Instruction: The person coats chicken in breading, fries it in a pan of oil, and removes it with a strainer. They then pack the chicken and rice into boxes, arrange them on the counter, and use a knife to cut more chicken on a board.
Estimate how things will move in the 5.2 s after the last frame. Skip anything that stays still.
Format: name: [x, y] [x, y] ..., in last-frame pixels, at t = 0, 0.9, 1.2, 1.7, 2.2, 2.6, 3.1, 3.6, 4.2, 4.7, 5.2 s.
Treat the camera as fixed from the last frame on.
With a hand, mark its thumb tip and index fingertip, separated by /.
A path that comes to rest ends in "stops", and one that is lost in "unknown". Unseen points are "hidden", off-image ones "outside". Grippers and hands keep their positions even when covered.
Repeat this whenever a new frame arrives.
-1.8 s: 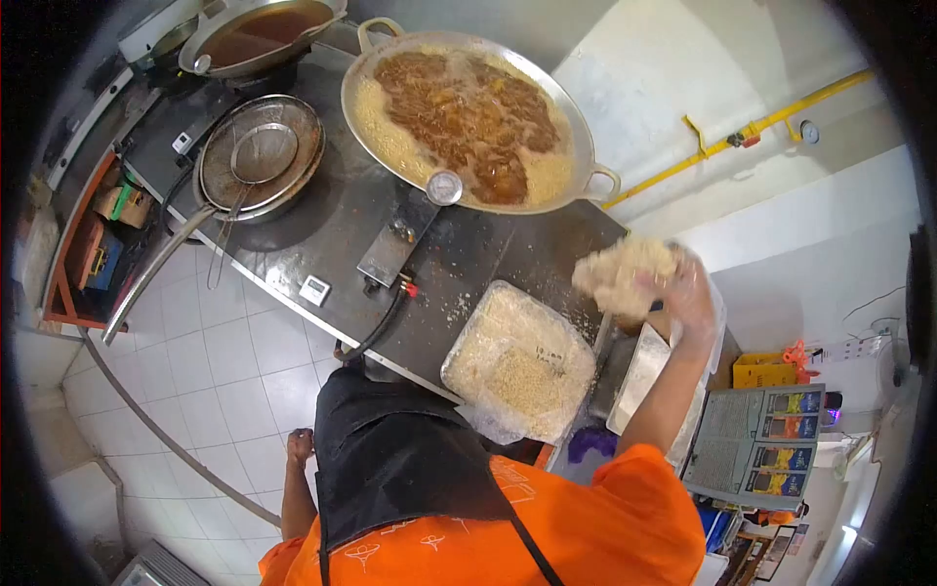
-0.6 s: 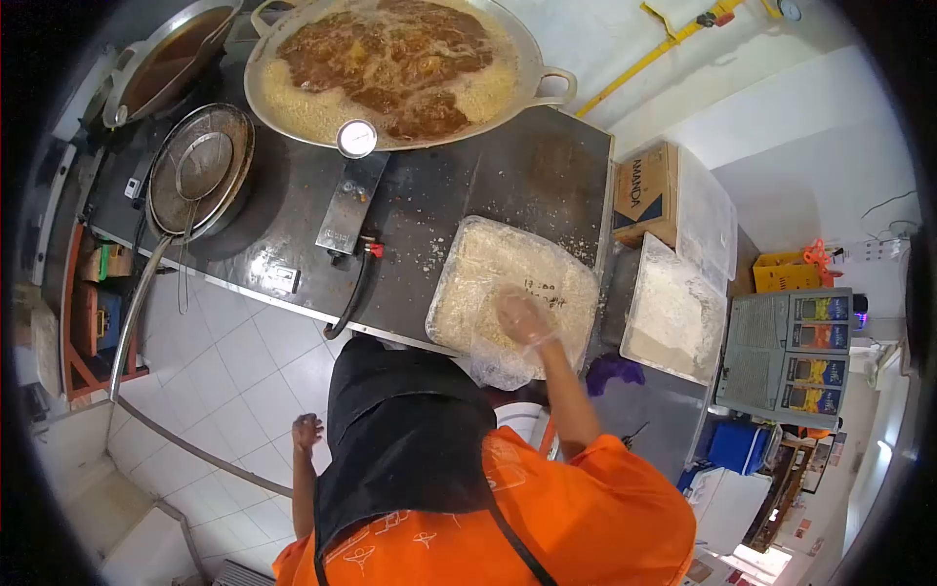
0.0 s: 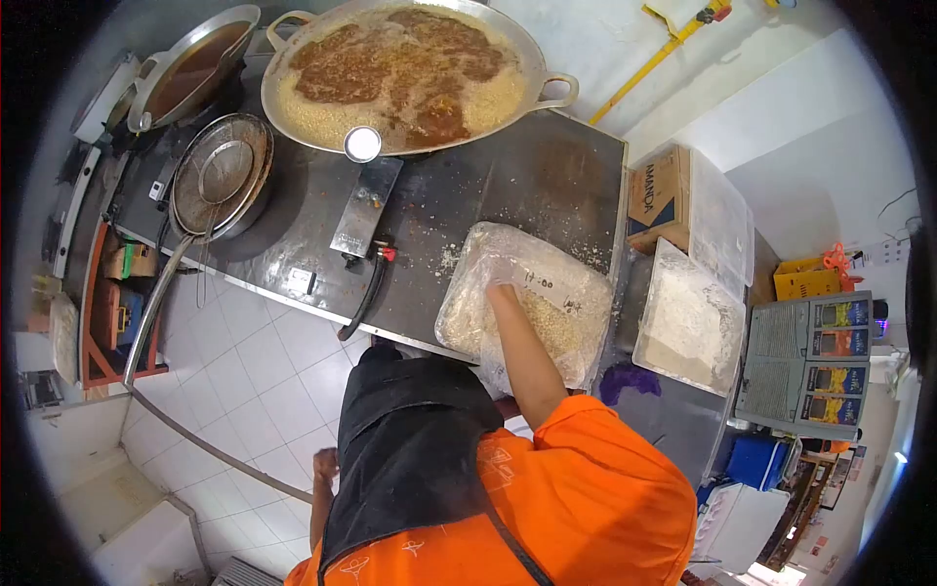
breaded chicken piece: [549, 319] [549, 319] [549, 319] [549, 319] [525, 319] [530, 191] [458, 76] hidden hidden hidden hidden
breaded chicken piece: hidden hidden hidden hidden hidden hidden hidden hidden [523, 325] [523, 325] [543, 312]
clear plastic wrap with writing: [527, 286] [503, 273] [502, 274] [506, 278] [521, 300] [521, 300] [521, 300] [521, 300] [526, 284] [523, 295] [523, 295]
left hand: [331, 447]/[334, 447] [322, 436]/[325, 436] [323, 443]/[326, 444] [314, 442]/[317, 443] [342, 457]/[340, 453] [314, 419]/[319, 420] [322, 451]/[328, 451] [325, 434]/[329, 434] [324, 420]/[326, 421] [352, 471]/[353, 469] [325, 420]/[328, 421]
right hand: [480, 241]/[491, 230] [484, 258]/[478, 247] [486, 257]/[479, 252] [484, 262]/[482, 254] [545, 315]/[555, 302] [559, 201]/[568, 178] [470, 71]/[477, 60] [523, 318]/[521, 313] [508, 287]/[509, 286] [525, 300]/[522, 285] [558, 317]/[561, 296]

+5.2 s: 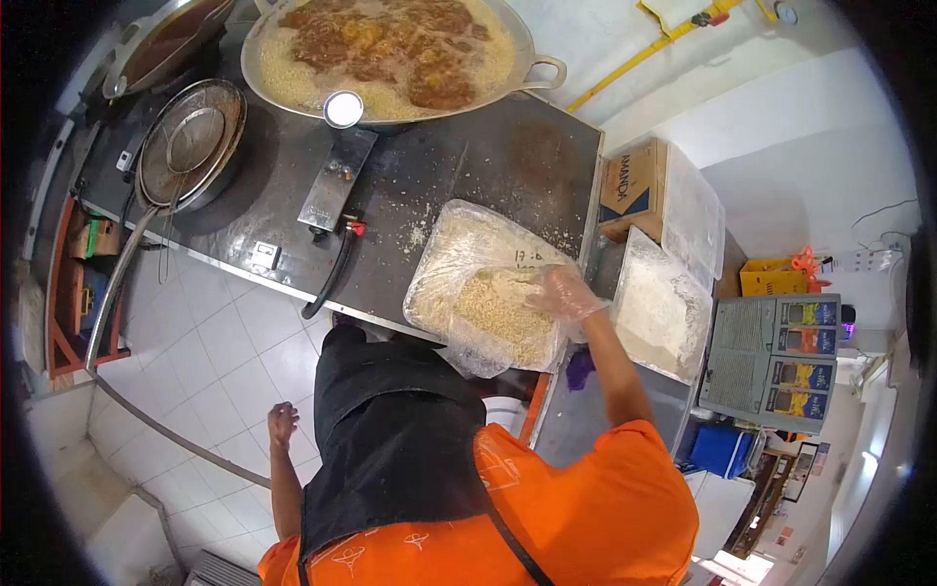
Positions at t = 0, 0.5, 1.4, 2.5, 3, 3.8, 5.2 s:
breaded chicken piece: [515, 293] [502, 105] hidden hidden hidden hidden hidden
breaded chicken piece: hidden hidden hidden hidden [474, 297] [486, 290] [469, 34]
clear plastic wrap with writing: [498, 270] [498, 270] [498, 270] [495, 288] stops
left hand: [288, 403]/[292, 404] [305, 423]/[307, 422] [292, 424]/[294, 424] [317, 442]/[318, 438] [296, 426]/[300, 425] [303, 430]/[307, 430] [291, 408]/[296, 408]
right hand: [531, 298]/[534, 277] [540, 114]/[534, 79] [457, 209]/[462, 199] [456, 298]/[466, 264] [462, 306]/[463, 281] [487, 286]/[488, 258] [482, 26]/[493, 9]

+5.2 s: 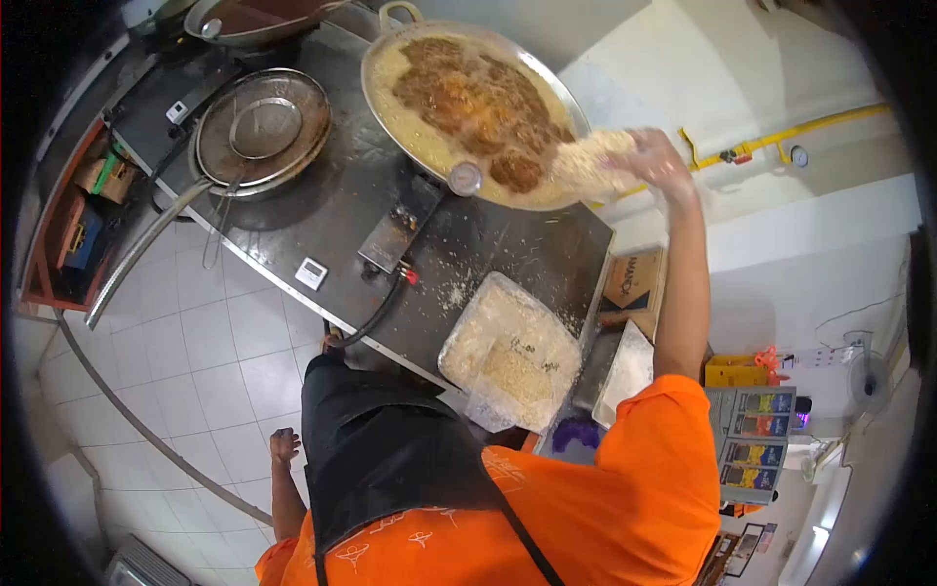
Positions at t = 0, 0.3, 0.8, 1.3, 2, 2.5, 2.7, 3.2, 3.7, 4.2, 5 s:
breaded chicken piece: [591, 163] [459, 83] [456, 74] hidden hidden hidden hidden hidden hidden hidden hidden
breaded chicken piece: hidden hidden hidden hidden hidden [489, 356] [504, 355] [597, 326] [559, 141] [565, 138] hidden
left hand: [290, 427]/[293, 428] [282, 430]/[286, 431] [293, 464]/[296, 464] [294, 449]/[294, 448] [303, 446]/[304, 444] [307, 459]/[311, 459] [299, 437]/[301, 437] [297, 440]/[301, 444] [279, 422]/[283, 424] [279, 450]/[282, 448] [297, 439]/[298, 441]
right hand: [607, 164]/[612, 148] [461, 80]/[486, 65] [487, 35]/[480, 52] [573, 302]/[567, 301] [475, 345]/[481, 343] [478, 350]/[485, 342] [510, 345]/[506, 336] [606, 336]/[611, 324] [567, 142]/[580, 135] [572, 146]/[582, 133] [508, 378]/[502, 363]

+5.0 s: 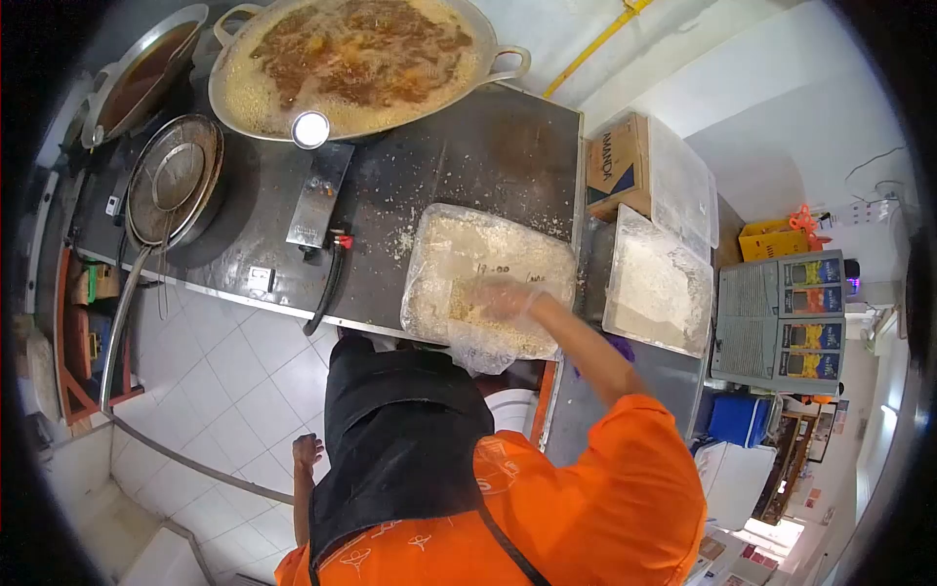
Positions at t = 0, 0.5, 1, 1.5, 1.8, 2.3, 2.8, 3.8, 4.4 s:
breaded chicken piece: hidden hidden hidden hidden hidden [494, 294] [524, 258] [310, 12] hidden
left hand: [313, 434]/[316, 434] [329, 447]/[331, 445] [338, 450]/[343, 449] [334, 457]/[337, 455] [336, 458]/[338, 455] [324, 450]/[328, 449] [318, 445]/[323, 446] [297, 457]/[303, 457] [280, 400]/[284, 401]
right hand: [479, 313]/[470, 298] [510, 308]/[500, 294] [494, 293]/[494, 280] [508, 317]/[511, 292] [491, 316]/[482, 286] [506, 313]/[514, 293] [530, 261]/[544, 243] outside [468, 298]/[468, 288]

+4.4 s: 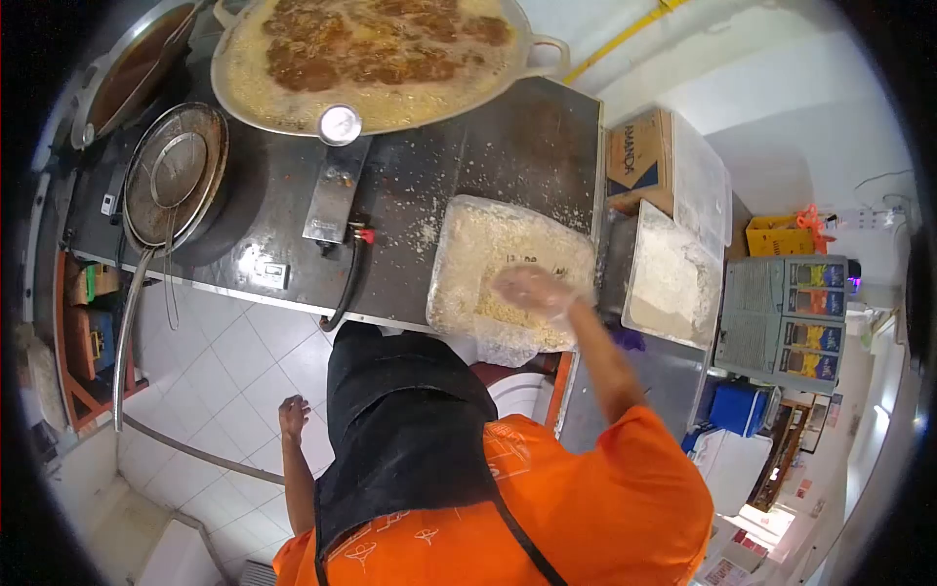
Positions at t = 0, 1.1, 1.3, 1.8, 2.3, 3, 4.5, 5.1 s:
left hand: [298, 397]/[302, 397] [349, 449]/[351, 445] [351, 450]/[352, 447] [354, 449]/[356, 447] [346, 451]/[349, 447] [339, 439]/[343, 438] [278, 370]/[285, 380] [567, 342]/[571, 333]
right hand: [499, 299]/[497, 287] [474, 298]/[480, 281] [479, 295]/[482, 281] [501, 288]/[495, 279] [497, 287]/[495, 280] [579, 274]/[588, 251] [537, 166]/[542, 163] [552, 328]/[546, 313]

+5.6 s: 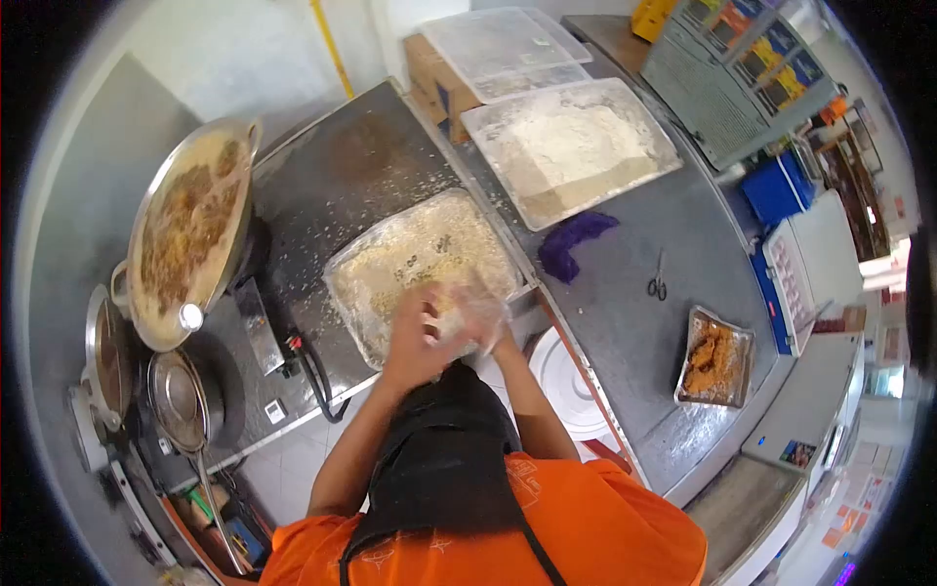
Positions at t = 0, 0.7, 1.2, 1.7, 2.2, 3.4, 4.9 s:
metal tray of breading crumbs: [423, 270] [423, 270] [423, 270] [423, 270] [423, 270] [575, 358] [505, 400]
clear plastic wrap with writing: [425, 270] [425, 270] [425, 270] [409, 283] [414, 277] [576, 354] [505, 400]
left hand: [460, 312]/[455, 312] [422, 335]/[420, 330] [396, 334]/[394, 343] [363, 310]/[355, 297] [385, 307]/[387, 303] [514, 364]/[507, 358] [282, 425]/[261, 424]
right hand: [455, 291]/[472, 275] [473, 336]/[440, 324] [497, 330]/[465, 320] [400, 327]/[406, 323] [387, 308]/[382, 308] [659, 378]/[646, 377] [370, 424]/[375, 412]

